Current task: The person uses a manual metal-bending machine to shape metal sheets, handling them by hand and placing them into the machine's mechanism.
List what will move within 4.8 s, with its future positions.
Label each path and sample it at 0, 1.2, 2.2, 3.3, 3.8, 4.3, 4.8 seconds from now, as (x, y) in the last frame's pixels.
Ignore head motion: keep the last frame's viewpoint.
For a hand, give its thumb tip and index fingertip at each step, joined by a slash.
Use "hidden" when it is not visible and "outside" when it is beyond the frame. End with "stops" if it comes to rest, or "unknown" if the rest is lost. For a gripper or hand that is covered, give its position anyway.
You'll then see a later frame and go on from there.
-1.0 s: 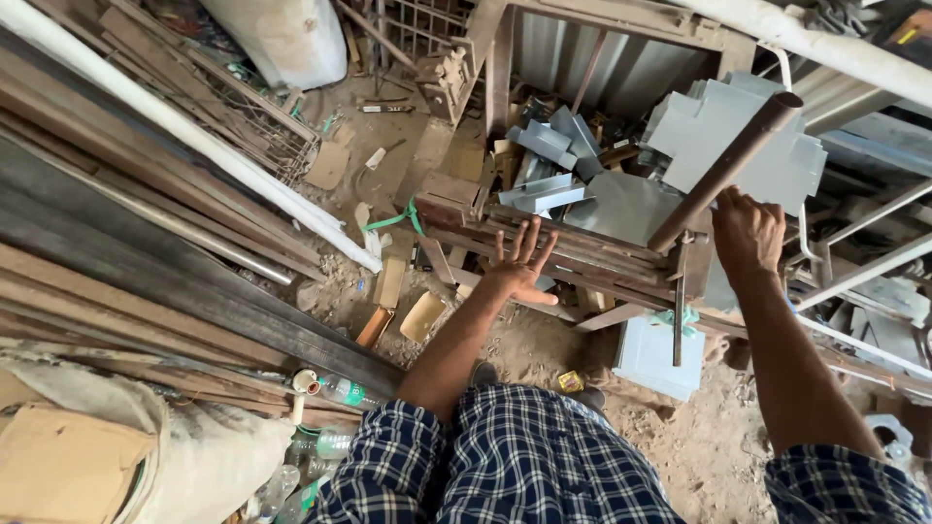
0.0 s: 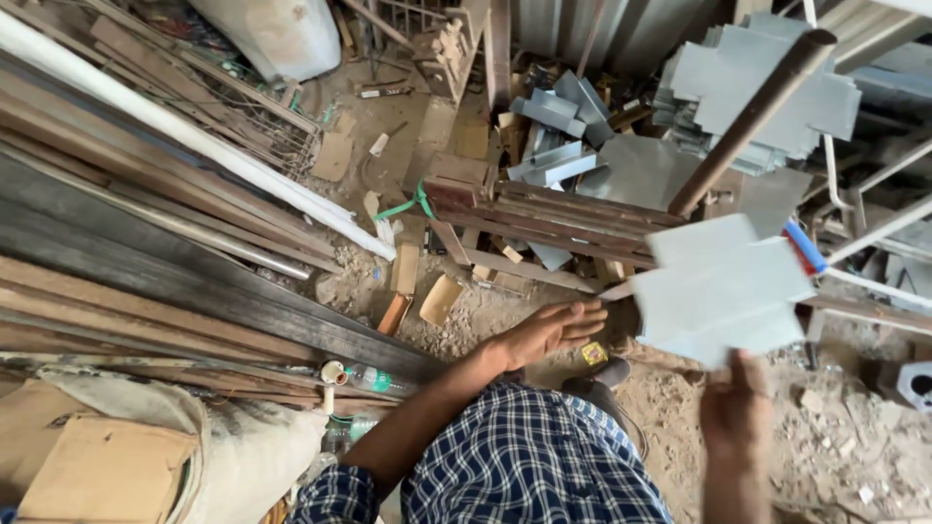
notched grey metal sheet: (721, 291) (582, 268) (566, 263) (560, 243) (546, 242) (559, 255) (557, 256)
thin metal clamp handle of the bending machine: (700, 285) (700, 285) (700, 285) (770, 289) (752, 290) (735, 292) (688, 260)
left hand: (577, 310)/(595, 300) (522, 251)/(525, 249) (511, 228)/(513, 231) (507, 213)/(508, 213) (499, 216)/(498, 216) (504, 227)/(505, 229) (500, 227)/(504, 227)
right hand: (735, 355)/(733, 351) (653, 284)/(644, 282) (640, 273)/(632, 275) (774, 305)/(770, 309) (661, 303)/(662, 297) (760, 310)/(755, 318) (677, 294)/(696, 275)

